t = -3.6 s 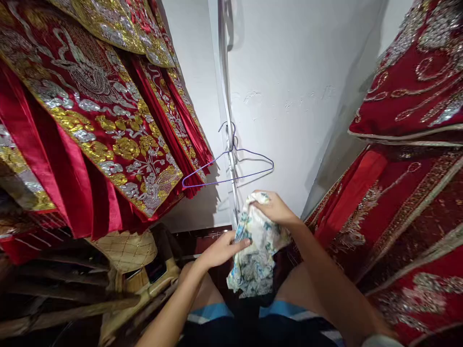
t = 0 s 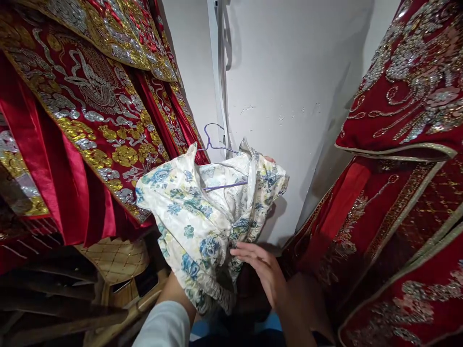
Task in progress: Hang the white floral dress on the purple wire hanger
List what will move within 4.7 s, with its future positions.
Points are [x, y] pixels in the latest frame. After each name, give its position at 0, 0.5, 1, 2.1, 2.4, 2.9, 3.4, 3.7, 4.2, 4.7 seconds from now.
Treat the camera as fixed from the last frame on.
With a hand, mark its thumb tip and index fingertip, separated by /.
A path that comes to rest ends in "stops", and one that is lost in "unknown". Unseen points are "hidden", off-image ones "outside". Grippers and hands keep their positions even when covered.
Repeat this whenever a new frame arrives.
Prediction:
white floral dress: hidden [218, 232] [227, 236] [231, 227] [237, 229] [234, 242] [231, 234] [247, 241] [241, 282] [238, 246]
right hand: [252, 258]/[238, 245] [243, 249]/[241, 264] [241, 253]/[242, 270] [238, 210]/[238, 218] [232, 177]/[230, 182] [237, 180]/[239, 189] [240, 225]/[242, 233] [252, 230]/[258, 239] [241, 249]/[234, 239] [252, 191]/[248, 188]

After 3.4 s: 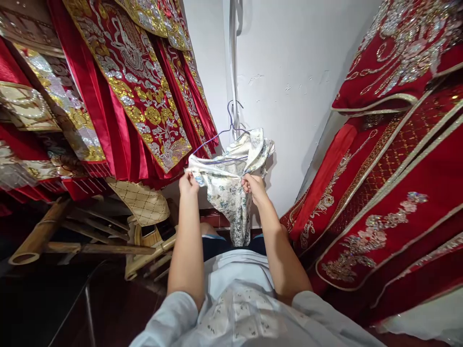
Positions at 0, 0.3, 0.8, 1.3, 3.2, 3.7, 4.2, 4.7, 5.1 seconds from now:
white floral dress: [234, 185] [248, 191] [241, 209] [240, 196] [241, 185] [244, 171] [195, 208] [228, 178] [237, 182]
purple wire hanger: [228, 143] [228, 143] [228, 143] [228, 143] [228, 143] [228, 143] [232, 134] [237, 124] [231, 134]
left hand: [188, 159]/[191, 170] [210, 174]/[215, 181] [241, 170]/[245, 166] [217, 198]/[208, 203] [195, 158]/[195, 161] [203, 152]/[200, 158] unknown
right hand: [242, 177]/[243, 183] [252, 182]/[256, 189] [242, 186]/[236, 183] [254, 153]/[250, 150] unknown

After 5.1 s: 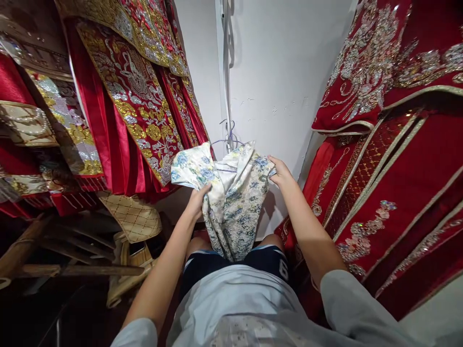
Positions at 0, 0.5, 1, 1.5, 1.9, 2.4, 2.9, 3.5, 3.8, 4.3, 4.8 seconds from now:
white floral dress: [231, 195] [229, 190] [224, 188] [223, 189] [226, 191] [232, 189] [232, 197] [231, 195] [224, 192] [239, 198] [247, 216]
left hand: [211, 182]/[211, 180] [226, 196]/[220, 196] [223, 198]/[216, 200] [215, 199]/[206, 199] [228, 207]/[223, 204] [232, 212]/[234, 214] [226, 170]/[229, 162] [233, 156]/[236, 162] [183, 143]/[189, 149] [212, 192]/[216, 194] [251, 192]/[254, 197]
right hand: [265, 152]/[265, 159] [241, 194]/[241, 203] [228, 201]/[233, 206] [229, 205]/[233, 208] [231, 206]/[235, 210] [231, 159]/[236, 162] [234, 158]/[235, 162] [231, 165]/[235, 169] [232, 195]/[235, 198] [244, 204]/[246, 209] [257, 187]/[239, 190]

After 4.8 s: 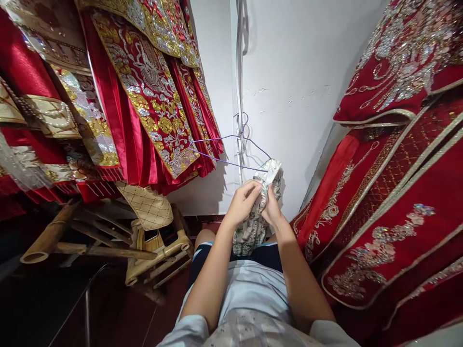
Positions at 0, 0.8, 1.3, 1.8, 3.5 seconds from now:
white floral dress: [257, 212] [245, 214] [225, 208] [237, 201] [241, 190]
left hand: [262, 188]/[265, 193] [223, 209]/[216, 211] [205, 186]/[197, 193] [212, 156]/[208, 162] [213, 160]/[211, 156]
right hand: [268, 182]/[249, 185] [273, 181]/[265, 169] [250, 169]/[250, 173] [266, 164]/[267, 169] [254, 158]/[254, 159]

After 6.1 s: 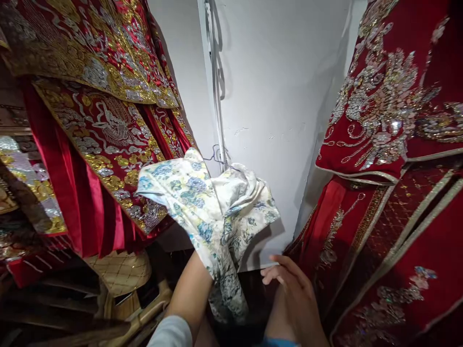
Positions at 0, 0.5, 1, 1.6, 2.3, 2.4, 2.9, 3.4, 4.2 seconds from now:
white floral dress: [228, 262] [226, 241] [219, 238] [218, 237] [236, 234] [236, 233] [230, 230] [232, 226] [235, 230]
right hand: [279, 266]/[269, 261] [258, 268]/[260, 285] [229, 258]/[242, 272] [234, 275]/[233, 288] [237, 276]/[241, 292] [236, 274]/[239, 290] [237, 269]/[240, 285] [235, 270]/[239, 286] [246, 270]/[252, 287]

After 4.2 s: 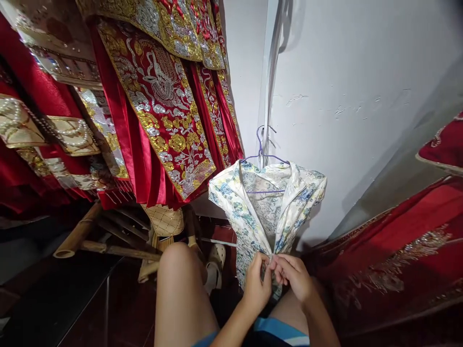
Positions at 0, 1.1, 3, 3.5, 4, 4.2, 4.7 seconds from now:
white floral dress: [264, 212] [252, 209] [264, 211] [287, 224] [278, 234] [271, 245] [271, 236]
left hand: [270, 264]/[271, 270] [255, 266]/[255, 272] [227, 203]/[226, 204] [286, 221]/[288, 234] [283, 247]/[290, 253] [260, 231]/[264, 222] [246, 231]/[234, 230]
right hand: [270, 254]/[272, 270] [267, 182]/[261, 189] [267, 228]/[268, 240] unknown

